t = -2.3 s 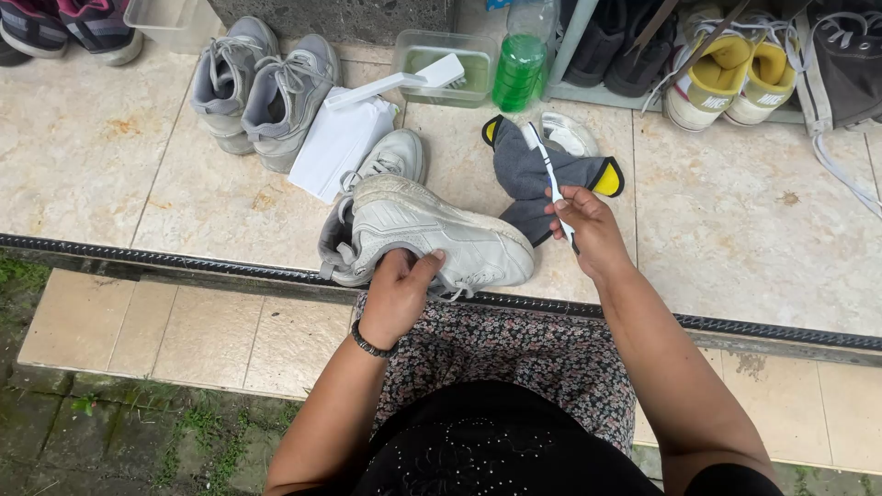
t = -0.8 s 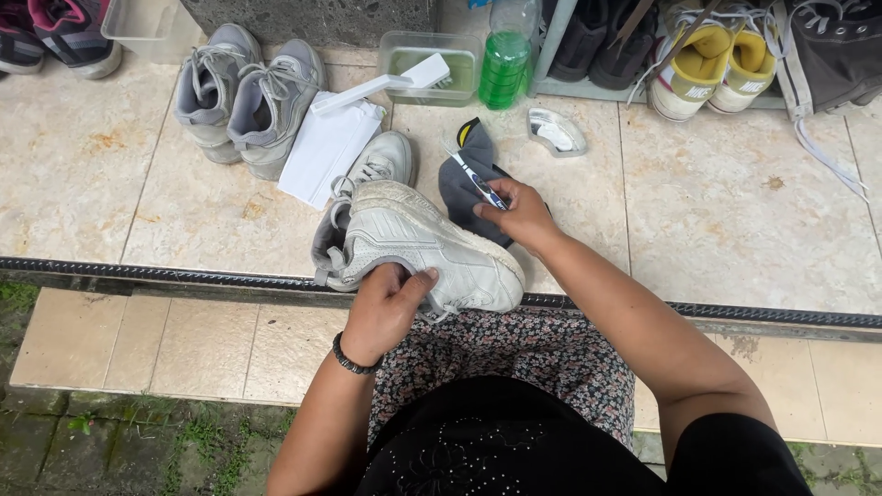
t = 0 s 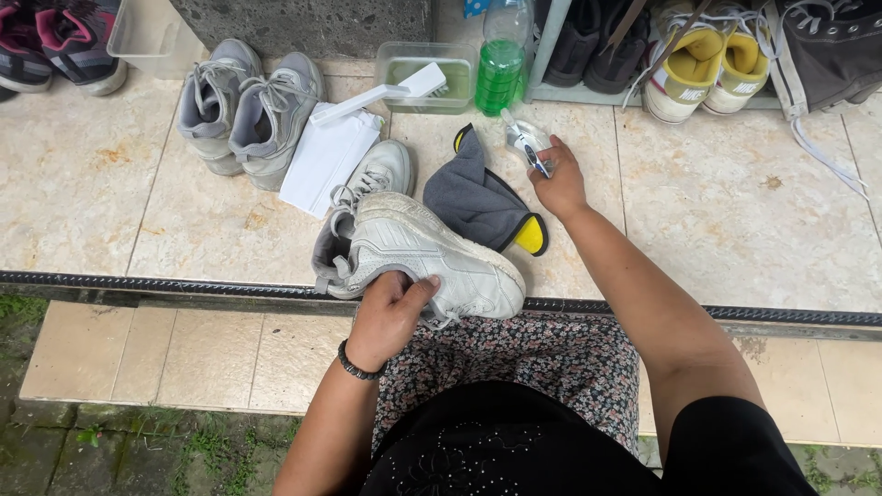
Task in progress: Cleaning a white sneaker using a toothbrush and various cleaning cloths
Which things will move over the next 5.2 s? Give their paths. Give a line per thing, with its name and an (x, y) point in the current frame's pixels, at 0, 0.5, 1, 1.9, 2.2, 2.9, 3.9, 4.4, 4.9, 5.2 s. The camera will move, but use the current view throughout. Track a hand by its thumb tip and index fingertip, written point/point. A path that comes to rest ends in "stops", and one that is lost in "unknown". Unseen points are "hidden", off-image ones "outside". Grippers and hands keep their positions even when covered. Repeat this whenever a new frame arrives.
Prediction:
white sneaker: (434, 258) (435, 254) (440, 251) (424, 243) (475, 265) (462, 204) (451, 182) (435, 195) (438, 220) (447, 216)
white and navy toothbrush: (528, 149) (514, 140) (515, 123) (545, 146) stops
gray and yellow cloth: (480, 201) (480, 201) (480, 201) (509, 228) (502, 184) (512, 230) (517, 224) (520, 233) (525, 239) (526, 244)
left hand: (432, 279)/(412, 321) (432, 274)/(410, 312) (437, 270)/(415, 308) (432, 270)/(408, 302) (476, 262)/(464, 274) (450, 205)/(464, 231) (423, 194)/(443, 240) (446, 207)/(451, 252) (461, 224)/(471, 244) (463, 234)/(468, 224)
right hand: (532, 173)/(537, 161) (512, 170)/(519, 155) (510, 157)/(505, 145) (492, 234)/(523, 219) (432, 216)/(434, 197) (505, 230)/(510, 223) (470, 256)/(480, 254) (478, 254)/(487, 255) (502, 244)/(508, 243) (499, 237)/(505, 236)

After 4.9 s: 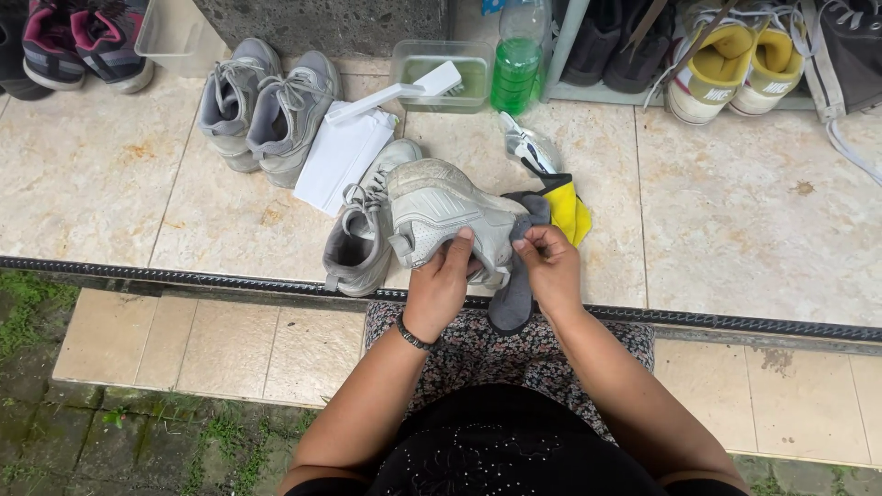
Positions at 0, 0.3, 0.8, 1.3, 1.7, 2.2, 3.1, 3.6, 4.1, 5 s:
white sneaker: (448, 218) (458, 214) (468, 223) (471, 227) (474, 231) (478, 231) (469, 232) (465, 217) (465, 191) (470, 193)
gray and yellow cloth: (537, 237) (538, 243) (550, 249) (536, 263) (535, 262) (543, 262) (542, 255) (528, 236) (522, 241) (538, 244)
left hand: (471, 222)/(481, 241) (473, 232)/(479, 222) (485, 245)/(495, 248) (488, 249)/(495, 231) (495, 255)/(506, 238) (498, 259)/(509, 245) (487, 256)/(496, 251) (495, 243)/(503, 239) (489, 225)/(501, 252) (463, 229)/(490, 260)
right hand: (514, 242)/(520, 241) (511, 235)/(517, 234) (517, 239)/(519, 236) (520, 220)/(524, 215) (515, 217)/(519, 211) (525, 226)/(526, 221) (522, 218)/(521, 213) (506, 204)/(506, 202) (504, 233)/(506, 231) (497, 260)/(497, 254)

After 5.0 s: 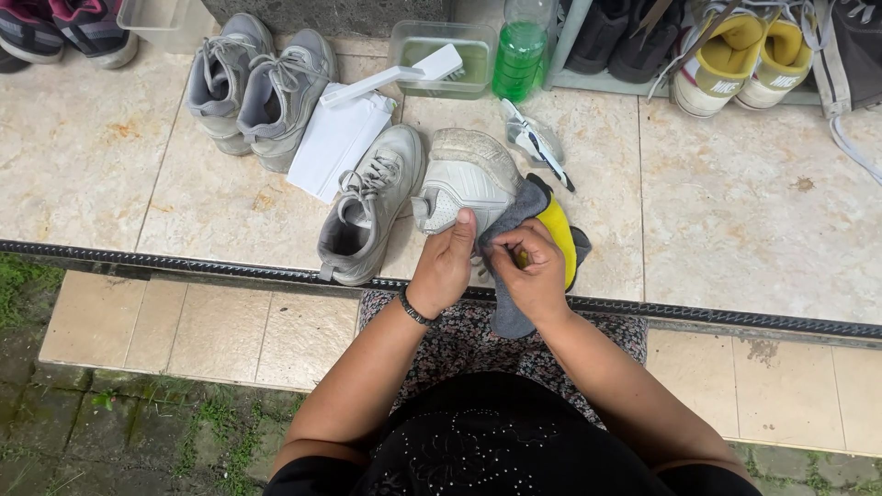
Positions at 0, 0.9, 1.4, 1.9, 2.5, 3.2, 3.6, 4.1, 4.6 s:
white sneaker: (466, 182) (456, 179) (454, 181) (456, 183) (448, 191) (469, 167) (463, 174) (458, 167) (457, 166)
gray and yellow cloth: (533, 234) (507, 232) (497, 236) (504, 244) (508, 238) (526, 239) (524, 194) (517, 184) (513, 192)
left hand: (459, 217)/(484, 250) (463, 221)/(501, 247) (459, 223)/(499, 236) (457, 221)/(490, 249) (455, 206)/(491, 223) (477, 200)/(485, 235) (482, 225)/(503, 198) (492, 225)/(511, 186) (505, 226)/(514, 187)
right hand: (491, 250)/(492, 244) (480, 215)/(491, 208) (475, 209)/(496, 204) (486, 216)/(515, 217) (508, 222)/(510, 201) (549, 192)/(553, 174) (489, 218)/(482, 167) (512, 233)/(478, 145) (500, 209)/(483, 144)

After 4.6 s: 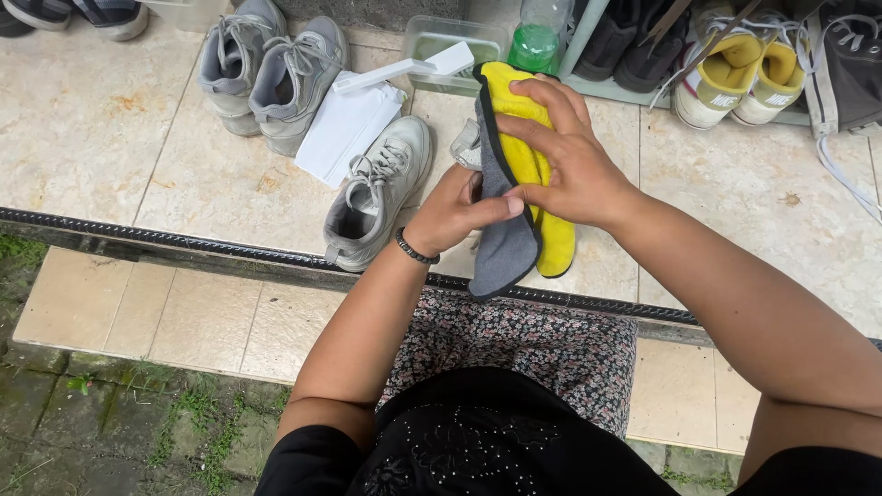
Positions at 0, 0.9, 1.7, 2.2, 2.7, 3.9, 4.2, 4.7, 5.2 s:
white sneaker: (469, 149) (474, 146) (465, 135) (479, 146) (480, 144) (503, 162) (503, 156) (502, 157) (509, 157)
gray and yellow cloth: (521, 179) (519, 185) (520, 195) (525, 202) (520, 207) (526, 214) stops
left hand: (512, 210)/(522, 173) (471, 150)/(499, 179) (463, 135)/(490, 132) (480, 150)/(512, 138) (481, 152)/(507, 134) (491, 159)/(519, 137) (495, 167)/(521, 144) (491, 168)/(520, 151) (496, 165)/(527, 162)
right hand: (507, 196)/(495, 129) (514, 198)/(512, 146) (508, 195)/(508, 122) (513, 185)/(513, 128) (518, 171)/(508, 138) (525, 172)/(510, 152) (539, 174)/(514, 142) (553, 181)/(511, 144) (531, 178)/(515, 153)

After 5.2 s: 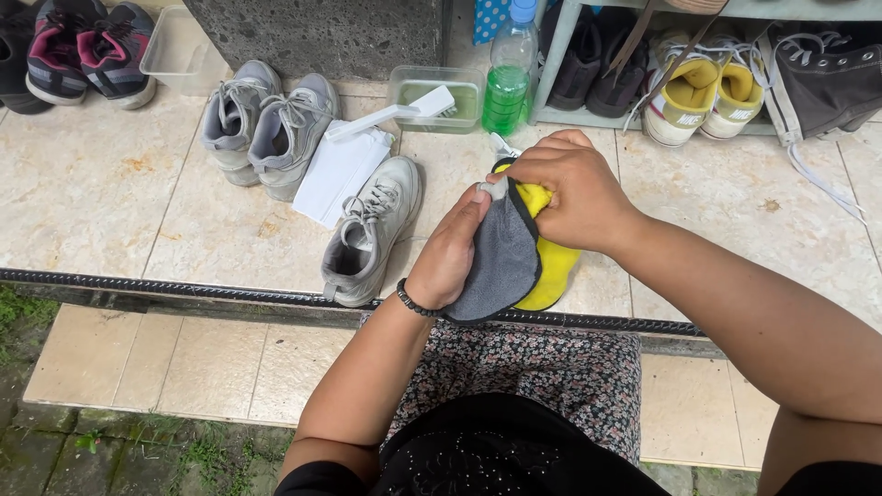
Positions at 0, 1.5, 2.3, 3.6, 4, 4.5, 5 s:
white sneaker: (493, 190) (476, 190) (477, 202) (454, 245) (456, 254) (444, 250) (442, 257)
gray and yellow cloth: (515, 244) (512, 233) (522, 222) (514, 269) (502, 291) (494, 276) (493, 277)
left hand: (481, 198)/(510, 193) (451, 192)/(472, 181) (457, 185)/(474, 184) (442, 177)/(453, 197) (440, 185)/(451, 207) (424, 180)/(439, 201) (430, 192)/(437, 219)
right hand: (515, 207)/(498, 186) (511, 205)/(502, 172) (508, 197)/(515, 173) (483, 272)/(479, 242) (501, 263)/(504, 259) (490, 278)/(489, 258) (491, 268)/(488, 263)

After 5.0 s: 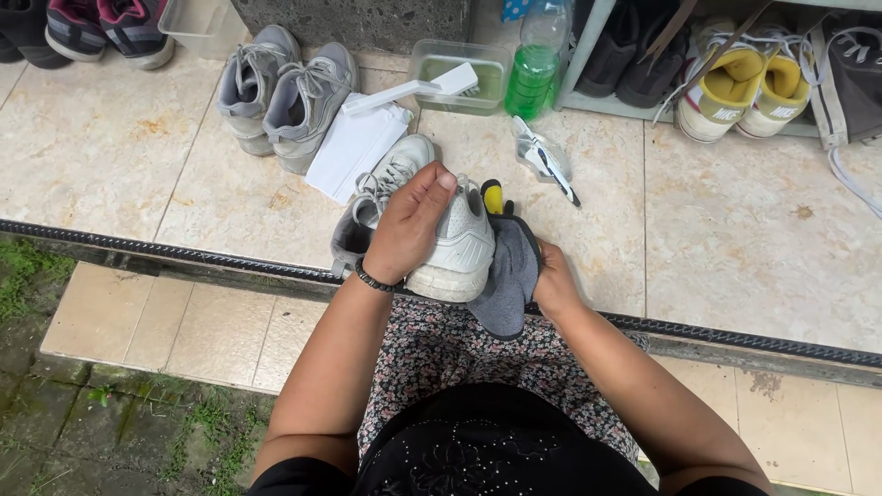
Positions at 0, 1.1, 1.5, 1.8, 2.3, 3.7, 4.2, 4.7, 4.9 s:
white sneaker: (456, 244) (447, 257) (455, 262) (461, 262) (457, 257) (475, 254) (469, 265) (462, 254) (455, 257)
gray and yellow cloth: (507, 266) (500, 274) (510, 282) (507, 266) (502, 259) (517, 264) (498, 292) (505, 282) (512, 247)
left hand: (448, 176)/(454, 204) (438, 191)/(434, 216) (443, 198)/(436, 224) (455, 198)/(450, 224) (449, 189)/(446, 215) (439, 178)/(479, 198) (480, 192)/(479, 217) (510, 274)/(474, 211) (492, 246)/(451, 211)
right hand: (506, 256)/(502, 251) (501, 251)/(499, 215) (514, 250)/(504, 239) (506, 243)/(492, 238) (504, 257)/(487, 239) (492, 242)/(504, 197) (487, 277)/(485, 246) (488, 263)/(495, 251) (512, 229)/(512, 212)

